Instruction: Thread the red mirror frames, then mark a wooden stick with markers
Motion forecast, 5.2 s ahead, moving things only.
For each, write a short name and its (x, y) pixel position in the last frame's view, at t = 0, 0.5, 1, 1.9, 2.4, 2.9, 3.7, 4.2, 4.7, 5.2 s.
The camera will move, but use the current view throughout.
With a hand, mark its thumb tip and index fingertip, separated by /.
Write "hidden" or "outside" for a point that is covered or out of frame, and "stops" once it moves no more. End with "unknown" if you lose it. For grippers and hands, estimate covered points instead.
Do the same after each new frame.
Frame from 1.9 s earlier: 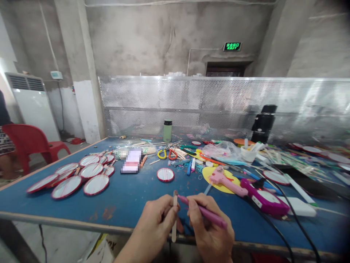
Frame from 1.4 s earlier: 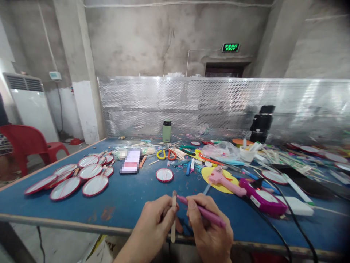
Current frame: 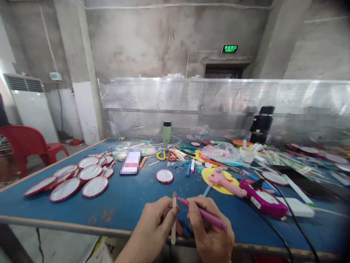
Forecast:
right hand: (191, 202)/(184, 208) (192, 201)/(185, 208) (191, 201)/(184, 209) (193, 203)/(186, 209) (196, 204)/(187, 210) (198, 204)/(191, 211) (196, 202)/(190, 210) stops

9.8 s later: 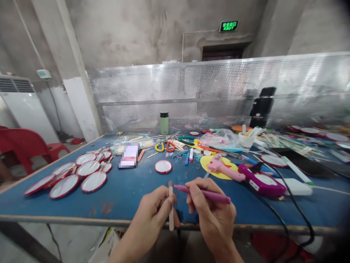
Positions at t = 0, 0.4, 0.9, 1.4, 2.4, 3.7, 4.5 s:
pink marker: (202, 194) (205, 196) (204, 198) (205, 199) (201, 202) (199, 202) (198, 201)
right hand: (193, 184)/(187, 189) (192, 185)/(187, 192) (193, 187)/(187, 192) (193, 189)/(187, 196) (190, 192)/(181, 197) stops

